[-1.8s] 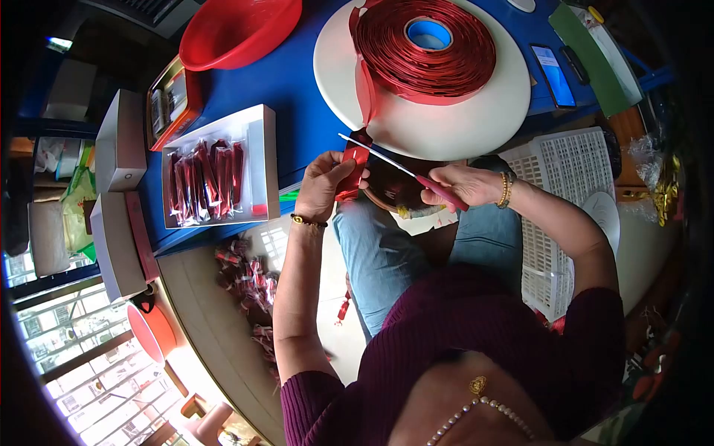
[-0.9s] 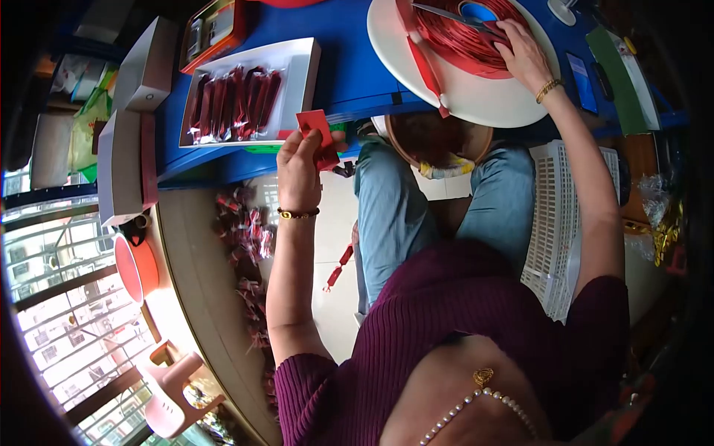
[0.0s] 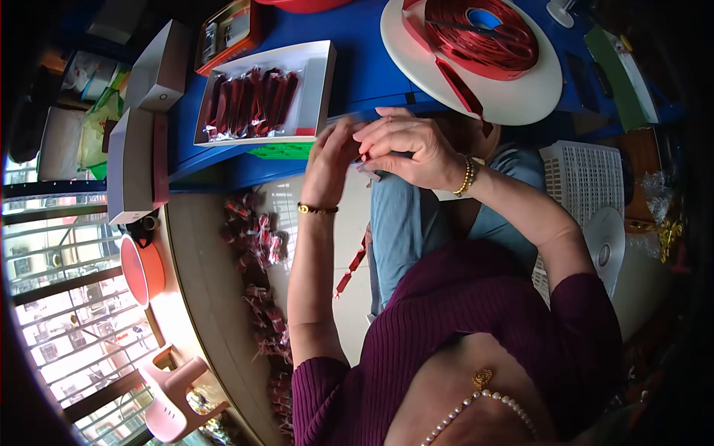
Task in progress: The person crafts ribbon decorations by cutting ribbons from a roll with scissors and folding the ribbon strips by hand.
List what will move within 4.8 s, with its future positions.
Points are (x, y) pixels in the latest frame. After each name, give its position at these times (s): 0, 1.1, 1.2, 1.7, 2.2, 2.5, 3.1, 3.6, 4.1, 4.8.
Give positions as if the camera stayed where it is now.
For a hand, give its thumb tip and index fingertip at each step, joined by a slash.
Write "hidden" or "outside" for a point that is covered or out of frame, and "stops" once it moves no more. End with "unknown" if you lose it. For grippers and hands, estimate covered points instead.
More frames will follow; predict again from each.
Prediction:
notched red ribbon strip: (361, 155) (321, 135) (258, 126) (178, 109) (186, 115) (287, 126) (350, 155) (299, 142) (228, 144) (334, 156)
left hand: (339, 127)/(350, 117) (340, 144)/(352, 152) (272, 115)/(304, 120) (147, 90)/(176, 62) (157, 93)/(184, 83) (280, 100)/(301, 111) (373, 155)/(379, 163) (306, 124)/(330, 136) (203, 115)/(232, 130) (338, 140)/(351, 151)
right hand: (370, 168)/(376, 159) (336, 132)/(324, 101) (342, 165)/(325, 106) (327, 221)/(323, 173) (328, 215)/(327, 212) (341, 168)/(345, 160) (347, 135)/(350, 126) (353, 216)/(341, 153) (342, 223)/(345, 208) (330, 151)/(322, 103)

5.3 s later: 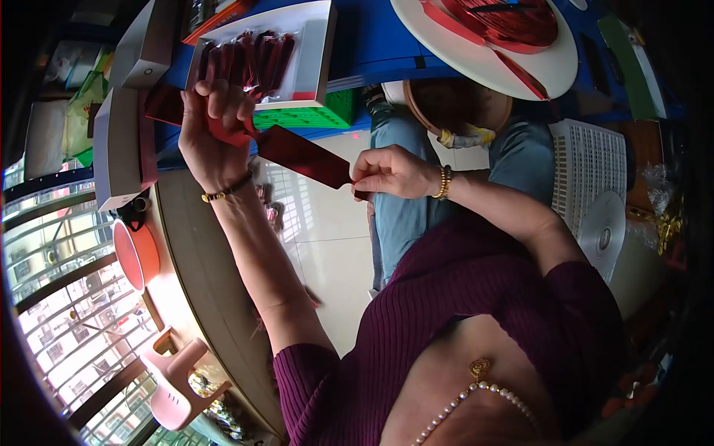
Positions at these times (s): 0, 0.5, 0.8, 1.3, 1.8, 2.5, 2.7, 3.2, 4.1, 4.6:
notched red ribbon strip: (212, 117) (299, 108) (327, 117) (224, 111) (252, 120) (318, 115) (285, 117) (358, 121) (431, 177) (433, 190)
left hand: (183, 90)/(201, 88) (252, 94)/(299, 73) (306, 98)/(334, 85) (190, 95)/(231, 90) (236, 97)/(255, 105) (330, 100)/(346, 104) (282, 97)/(307, 95) (369, 119)/(380, 110) (433, 168)/(442, 169) (437, 177)/(445, 186)
right hand: (358, 191)/(357, 183) (315, 106)/(314, 98) (317, 90)/(315, 84) (353, 184)/(354, 172) (342, 169)/(346, 156) (349, 123)/(335, 68) (376, 177)/(362, 142) (390, 77)/(364, 58) (420, 158)/(419, 143) (429, 168)/(426, 158)

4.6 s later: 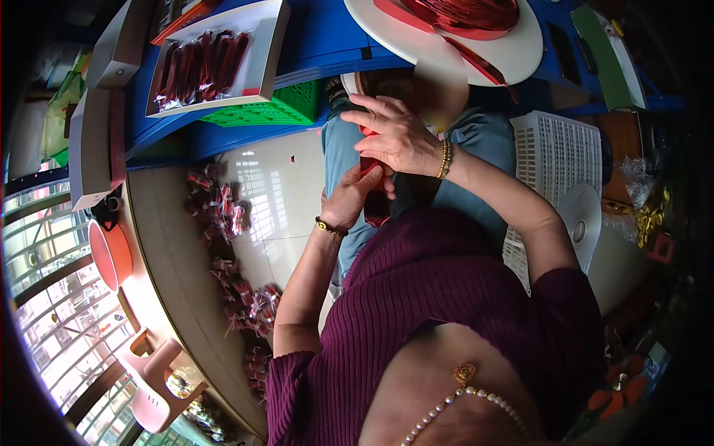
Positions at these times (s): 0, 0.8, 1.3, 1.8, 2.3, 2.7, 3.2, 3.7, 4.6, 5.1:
notched red ribbon strip: (373, 178) (358, 150) (351, 152) (352, 167) (352, 126) (365, 174) (376, 173) (385, 191) (322, 147) (336, 143)
left hand: (377, 165)/(387, 175) (376, 156)/(375, 154) (370, 158)/(362, 149) (358, 148)/(366, 157) (347, 143)/(341, 131) (361, 174)/(366, 141) (374, 159)/(384, 163) (390, 176)/(394, 184) (297, 128)/(311, 125) (314, 128)/(328, 124)
right hand: (368, 156)/(364, 146) (364, 140)/(362, 132) (360, 138)/(360, 136) (355, 138)/(356, 132) (338, 124)/(349, 113) (361, 153)/(366, 143) (367, 150)/(373, 149) (384, 168)/(374, 163) (364, 191)/(362, 182) (355, 162)/(349, 156)

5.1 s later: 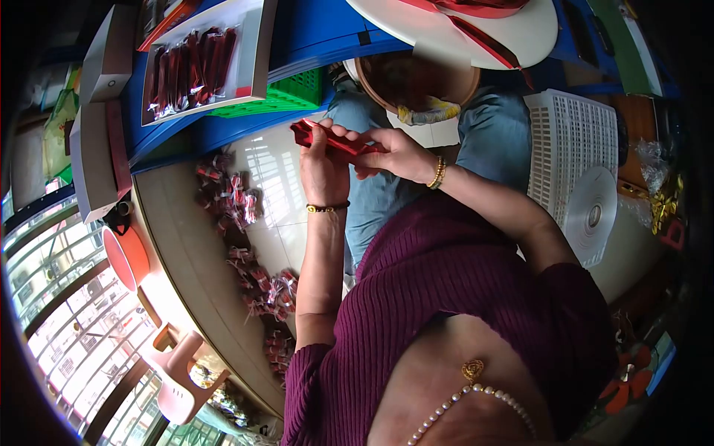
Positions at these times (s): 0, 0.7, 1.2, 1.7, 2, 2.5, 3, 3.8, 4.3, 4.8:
notched red ribbon strip: (337, 140) (353, 136) (344, 142) (356, 161) (385, 181) (387, 182) (388, 189) (373, 171) (390, 181) (357, 160)
left hand: (312, 126)/(327, 121) (327, 130)/(334, 109) (313, 121)/(324, 115) (341, 133)/(345, 125) (384, 169)/(379, 153) (388, 167)/(397, 168) (391, 169)/(402, 170) (374, 152)/(383, 154) (393, 161)/(401, 169) (338, 133)/(351, 130)
right hand: (359, 160)/(353, 152) (363, 142)/(367, 153) (365, 168)/(367, 144) (376, 138)/(374, 123) (382, 166)/(382, 164) (384, 156)/(375, 142) (393, 165)/(377, 162) (386, 150)/(374, 129) (388, 157)/(380, 152) (374, 163)/(368, 137)

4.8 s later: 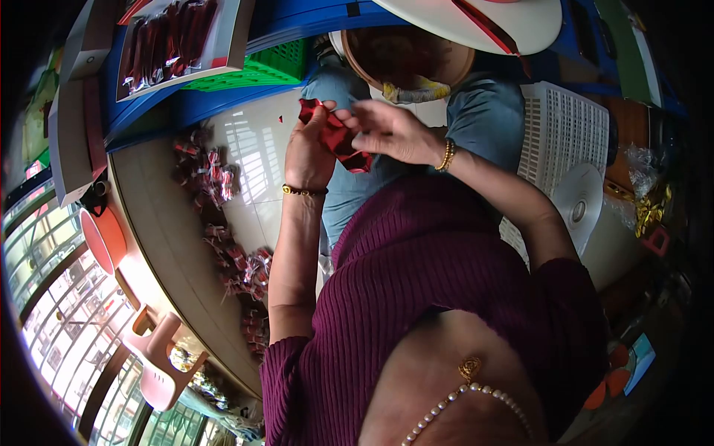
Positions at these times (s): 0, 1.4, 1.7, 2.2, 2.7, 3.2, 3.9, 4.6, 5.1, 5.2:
notched red ribbon strip: (336, 136) (301, 91) (314, 49) (326, 50) (341, 29) (283, 31) (299, 25) (304, 51) (306, 69) (296, 71)
clear plastic sleeve: hidden hidden hidden hidden (199, 37) (199, 21) (256, 0) (229, 37) (262, 43) (266, 52)
left hand: (317, 107)/(332, 104) (284, 78)/(292, 72) (216, 46)/(214, 39) (219, 28)/(208, 33) (193, 21)/(200, 21) (196, 15)/(207, 12) (265, 25)/(263, 18) (259, 28)/(282, 8) (259, 27)/(270, 13) (257, 30)/(266, 22)
right hand: (355, 140)/(349, 113) (334, 109)/(329, 103) (344, 72)/(344, 65) (355, 73)/(356, 67) (368, 51)/(371, 41) (324, 51)/(324, 40) (331, 52)/(331, 40) (330, 76)/(327, 62) (327, 106)/(318, 62) (336, 115)/(315, 59)

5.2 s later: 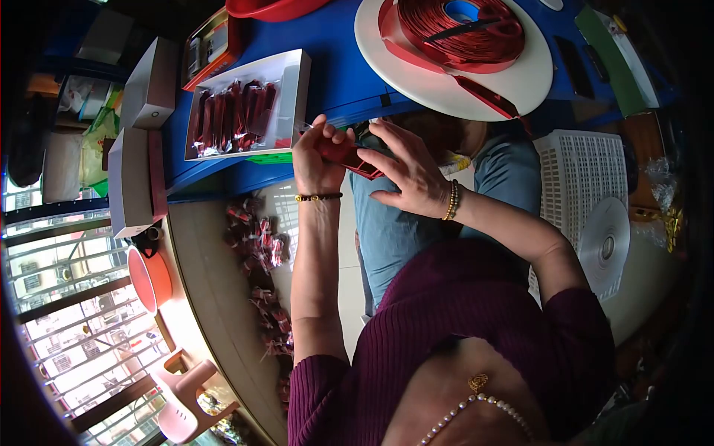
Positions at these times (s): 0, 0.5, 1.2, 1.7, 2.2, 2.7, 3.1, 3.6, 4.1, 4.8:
notched red ribbon strip: (348, 157) (344, 152) (345, 165) (341, 180) (365, 182) (361, 184) (357, 183) (359, 183) (364, 183) (355, 184)
clear plastic sleeve: (324, 140) (342, 151) (345, 165) (347, 183) (367, 185) (362, 185) (359, 185) (360, 185) (368, 186) (356, 185)
left hand: (316, 123)/(322, 117) (341, 132)/(356, 127) (342, 155)/(362, 150) (339, 169)/(355, 164) (369, 211)/(376, 215) (371, 211)/(374, 216) (371, 212)/(372, 211) (372, 213)/(375, 214) (372, 213)/(376, 217) (369, 233)/(377, 212)
right hand: (378, 191)/(362, 151) (380, 171)/(372, 165) (376, 181)/(372, 175) (393, 191)/(395, 183) (380, 211)/(385, 206) (383, 229)/(383, 221) (386, 232)/(393, 227) (380, 227)/(384, 222) (426, 155)/(435, 157) (397, 211)/(382, 213)

